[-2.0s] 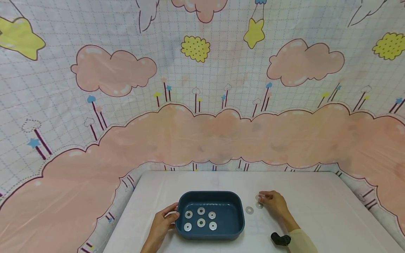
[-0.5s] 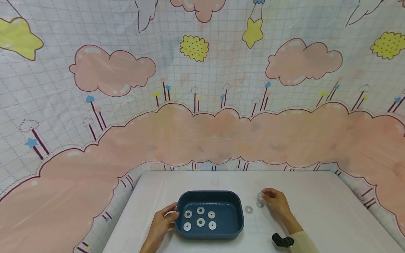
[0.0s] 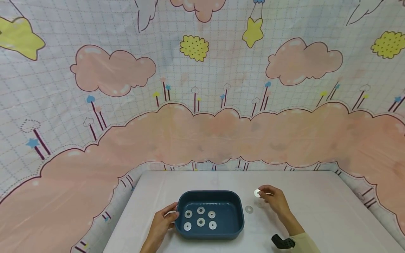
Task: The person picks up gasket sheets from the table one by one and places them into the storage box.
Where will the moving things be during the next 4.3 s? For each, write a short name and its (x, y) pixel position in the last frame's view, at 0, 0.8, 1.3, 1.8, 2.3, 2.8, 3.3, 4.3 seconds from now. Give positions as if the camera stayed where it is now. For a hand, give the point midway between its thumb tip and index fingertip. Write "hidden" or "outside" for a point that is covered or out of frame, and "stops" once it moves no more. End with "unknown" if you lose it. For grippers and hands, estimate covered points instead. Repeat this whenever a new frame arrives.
silver metal washer: (257, 193) (252, 193) (247, 194) (237, 198) (233, 201) (230, 199) (208, 209) (208, 209)
right hand: (255, 191) (250, 190) (245, 191) (234, 195) (230, 198) (229, 196) (229, 195) (241, 193)

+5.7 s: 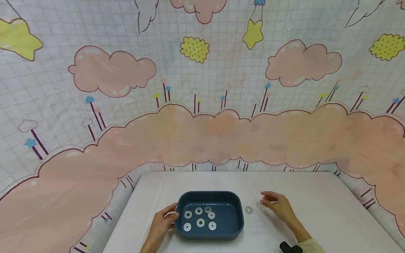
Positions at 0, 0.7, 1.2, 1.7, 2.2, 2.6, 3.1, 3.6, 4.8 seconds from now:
silver metal washer: (259, 205) (259, 205) (260, 205) (261, 205) (262, 207) (261, 204) (255, 201) (247, 196) (229, 206)
right hand: (257, 197) (256, 203) (255, 205) (257, 206) (259, 204) (256, 202) (252, 198) (244, 193) (225, 204)

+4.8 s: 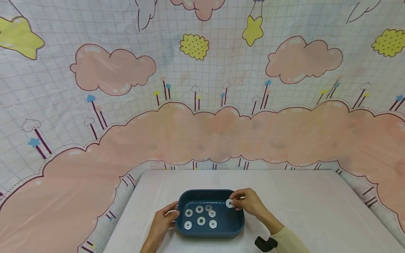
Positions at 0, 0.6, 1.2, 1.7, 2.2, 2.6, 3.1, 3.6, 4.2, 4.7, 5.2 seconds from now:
silver metal washer: (230, 203) (229, 205) (223, 214) stops
right hand: (226, 201) (226, 203) (231, 199) (244, 196) (250, 194) (251, 197) (247, 200) (245, 204) (245, 206) (249, 205) (249, 203)

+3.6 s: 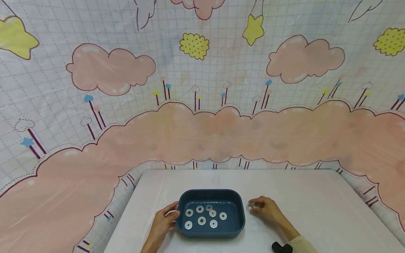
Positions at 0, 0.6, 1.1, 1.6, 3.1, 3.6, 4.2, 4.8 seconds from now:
silver metal washer: (250, 207) (250, 208) (251, 209) (253, 208) (241, 195) (232, 195) (225, 192) (219, 206)
right hand: (246, 206) (246, 208) (249, 208) (249, 206) (239, 193) (230, 192) (223, 190) (223, 192)

